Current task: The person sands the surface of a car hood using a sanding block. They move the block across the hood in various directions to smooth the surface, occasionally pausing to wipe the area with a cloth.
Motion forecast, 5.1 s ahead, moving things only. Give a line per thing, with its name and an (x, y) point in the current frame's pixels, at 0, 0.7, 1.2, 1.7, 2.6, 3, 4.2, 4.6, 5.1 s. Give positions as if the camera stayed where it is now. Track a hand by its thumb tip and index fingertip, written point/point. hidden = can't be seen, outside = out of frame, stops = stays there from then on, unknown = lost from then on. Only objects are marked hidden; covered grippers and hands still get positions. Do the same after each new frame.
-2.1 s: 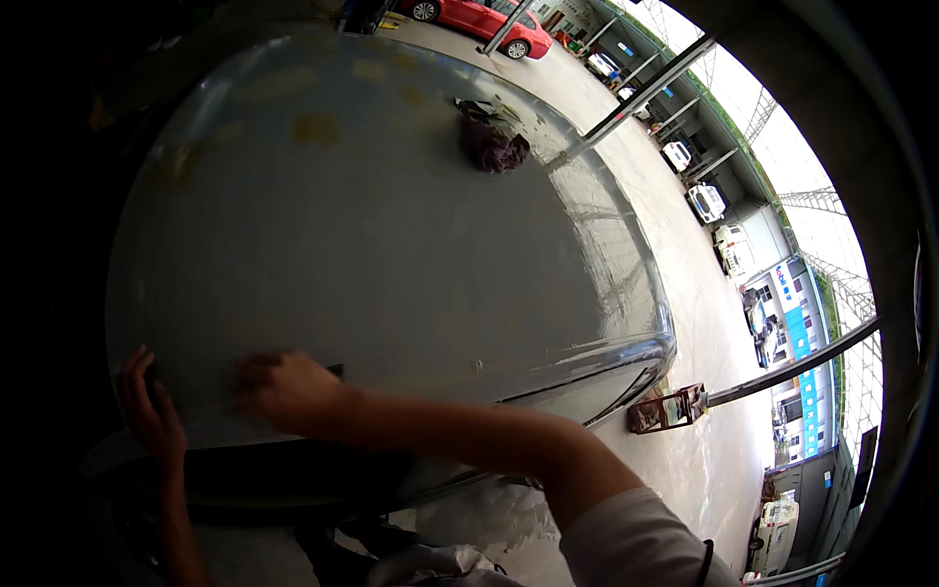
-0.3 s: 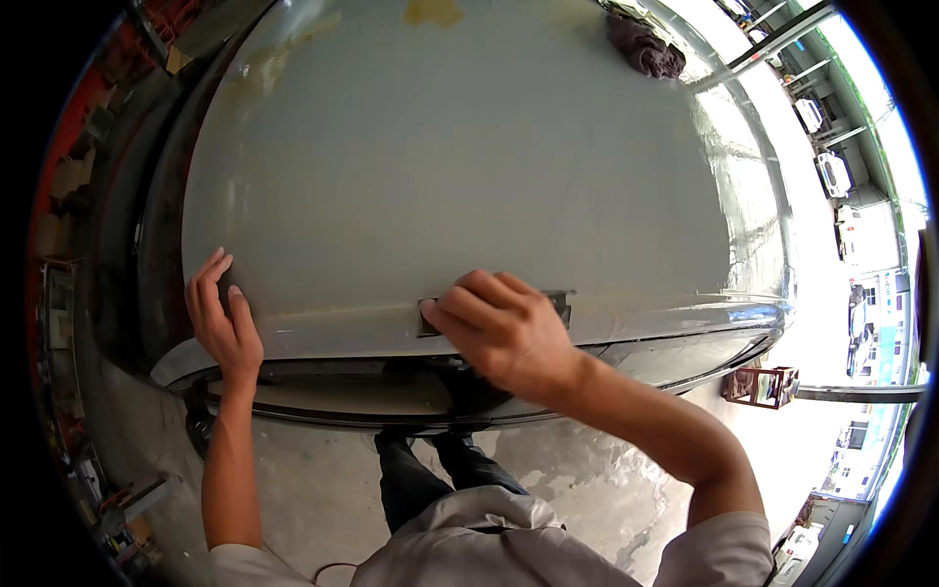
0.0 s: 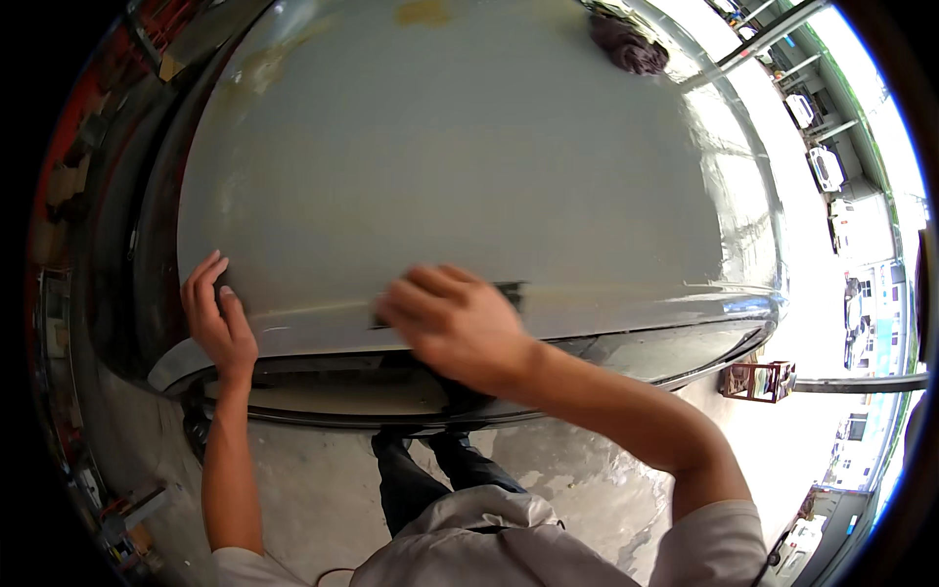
dark gray folded sandpaper sanding pad: (450, 305) (619, 285) (566, 286) (613, 285) (285, 311) (257, 321) (230, 319) (228, 324) (254, 315)
left hand: (221, 289)/(223, 260) (476, 326)/(511, 299) (405, 323)/(405, 302) (268, 337)/(259, 323) (184, 330)/(192, 338) (187, 333)/(194, 340) (185, 333)/(195, 336) (186, 335)/(195, 340) (249, 346)/(215, 323)
right hand: (422, 332)/(396, 309) (592, 295)/(577, 287) (527, 307)/(516, 294) (593, 295)/(579, 286) (271, 331)/(255, 327) (255, 337)/(236, 334) (228, 342)/(218, 337) (223, 344)/(218, 341) (262, 320)/(247, 315)

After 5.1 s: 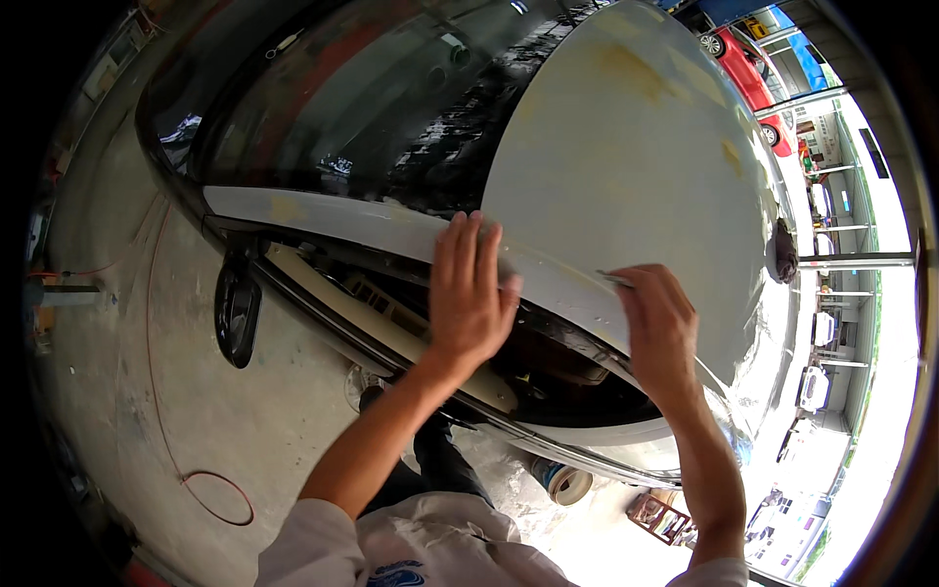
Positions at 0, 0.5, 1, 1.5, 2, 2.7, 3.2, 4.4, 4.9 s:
dark gray folded sandpaper sanding pad: (622, 280) (645, 351) (579, 326) (475, 304) (438, 296) (489, 313) (551, 331) (467, 293) (454, 275)
left hand: (508, 273)/(494, 225) (605, 378)/(600, 357) (429, 211)/(422, 202) (388, 206)/(388, 206) (389, 202)/(391, 204) (375, 203)/(376, 202) (361, 194)/(360, 193) (355, 203)/(348, 191) (361, 193)/(361, 195)
right hand: (623, 289)/(614, 275) (648, 338)/(655, 315) (568, 317)/(565, 266) (488, 306)/(479, 246) (460, 302)/(455, 242) (516, 316)/(508, 259) (545, 331)/(547, 273) (464, 300)/(461, 241) (450, 296)/(441, 243)

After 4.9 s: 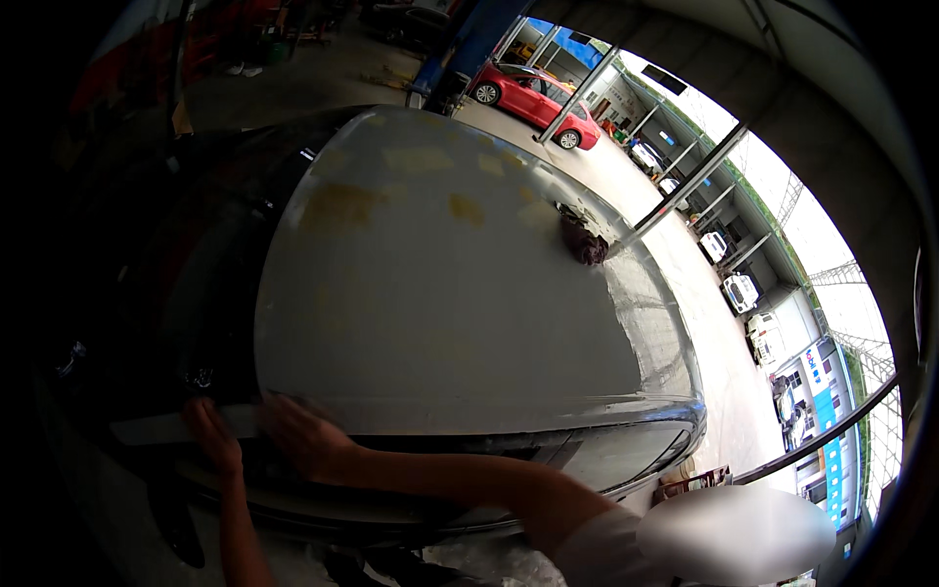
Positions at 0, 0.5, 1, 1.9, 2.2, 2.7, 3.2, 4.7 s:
dark gray folded sandpaper sanding pad: (285, 440) (463, 439) (460, 449) (469, 427) (552, 417) (571, 397) (527, 390) (503, 289)
left hand: (206, 405)/(207, 406) (201, 400)/(202, 400) (192, 404)/(193, 405) (190, 393)/(186, 385) (203, 389)/(194, 375) (468, 404)/(469, 363) (476, 406)/(478, 365) (356, 315)/(329, 274)
right hand: (292, 457)/(263, 422) (468, 436)/(452, 402) (472, 444)/(451, 412) (483, 438)/(486, 390) (553, 421)/(556, 384) (569, 409)/(591, 376) (525, 409)/(544, 366) (479, 315)/(491, 271)

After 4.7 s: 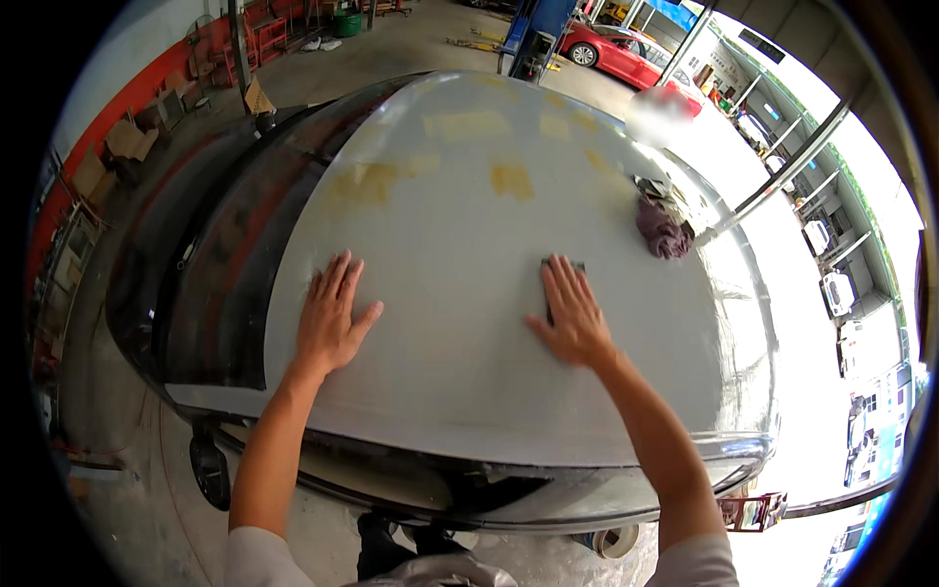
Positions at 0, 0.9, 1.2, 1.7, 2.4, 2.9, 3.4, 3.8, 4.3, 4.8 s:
dark gray folded sandpaper sanding pad: (560, 289) (392, 298) (428, 181) (426, 178) (374, 216) (395, 169) (376, 177) (372, 187) (358, 223) (348, 249)
left hand: (378, 310)/(356, 263) (351, 276)/(320, 239) (356, 312)/(335, 261) (361, 317)/(338, 265) (345, 311)/(320, 260) (357, 309)/(335, 259) (343, 379)/(318, 325) (348, 382)/(321, 325) (347, 374)/(312, 317) (291, 394)/(284, 364)
right hand: (527, 318)/(550, 265) (367, 339)/(371, 271) (392, 204)/(416, 165) (392, 190)/(420, 157) (357, 249)/(364, 201) (372, 188)/(387, 155) (360, 186)/(363, 167) (353, 201)/(361, 178) (333, 245)/(350, 203) (336, 264)/(334, 231)

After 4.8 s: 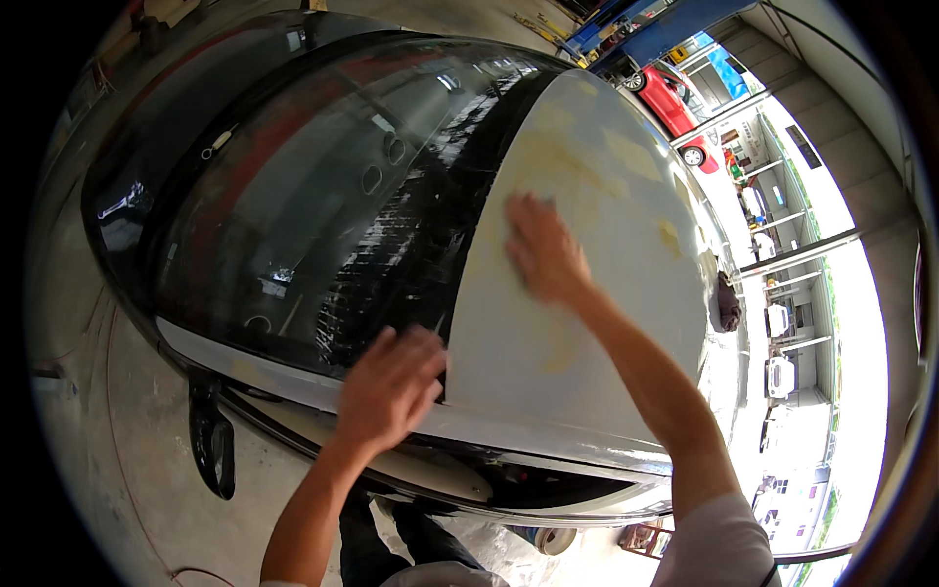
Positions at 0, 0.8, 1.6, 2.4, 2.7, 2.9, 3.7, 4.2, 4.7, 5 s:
dark gray folded sandpaper sanding pad: (528, 232) (506, 342) (485, 360) (463, 409) (454, 403) (474, 410) (484, 315) (478, 315) (478, 279) (487, 297)
left hand: (433, 392)/(438, 355) (364, 352)/(356, 373) (365, 345)/(355, 365) (371, 348)/(362, 368) (371, 348)/(363, 368) (371, 347)/(362, 369) (377, 349)/(367, 371) (379, 349)/(369, 369) (376, 351)/(366, 371) (376, 355)/(363, 375)
right hand: (508, 242)/(509, 202) (507, 381)/(478, 349) (509, 396)/(474, 379) (505, 427)/(467, 414) (497, 420)/(455, 396) (507, 416)/(474, 403) (493, 343)/(461, 359) (488, 356)/(462, 362) (475, 333)/(467, 333) (474, 341)/(465, 340)

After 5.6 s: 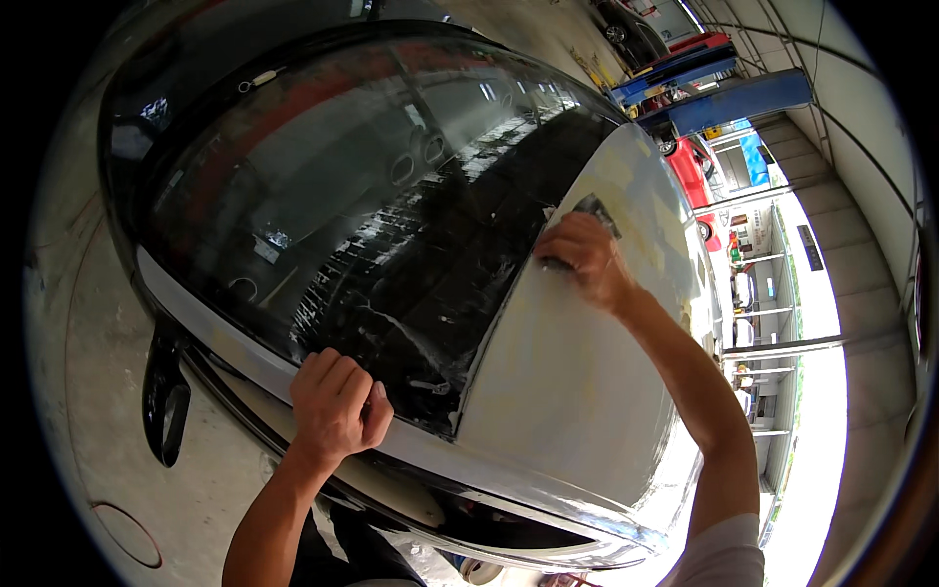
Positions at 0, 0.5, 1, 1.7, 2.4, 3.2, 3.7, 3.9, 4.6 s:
dark gray folded sandpaper sanding pad: (581, 230) (572, 287) (445, 342) (423, 381) (448, 295) (473, 230) (528, 141) (533, 137) (478, 113)
left hand: (375, 386)/(357, 398) (391, 374)/(377, 377) (484, 350)/(440, 306) (442, 364)/(418, 359) (472, 284)/(446, 286) (504, 217)/(482, 211) (543, 146)/(531, 134) (553, 141)/(539, 126) (505, 115)/(498, 113)
right hand: (561, 259)/(544, 249) (590, 303)/(580, 267) (530, 401)/(532, 357) (610, 359)/(622, 335) (608, 361)/(622, 337) (616, 385)/(641, 349) (612, 389)/(637, 352) (617, 389)/(640, 354) (602, 375)/(624, 340)

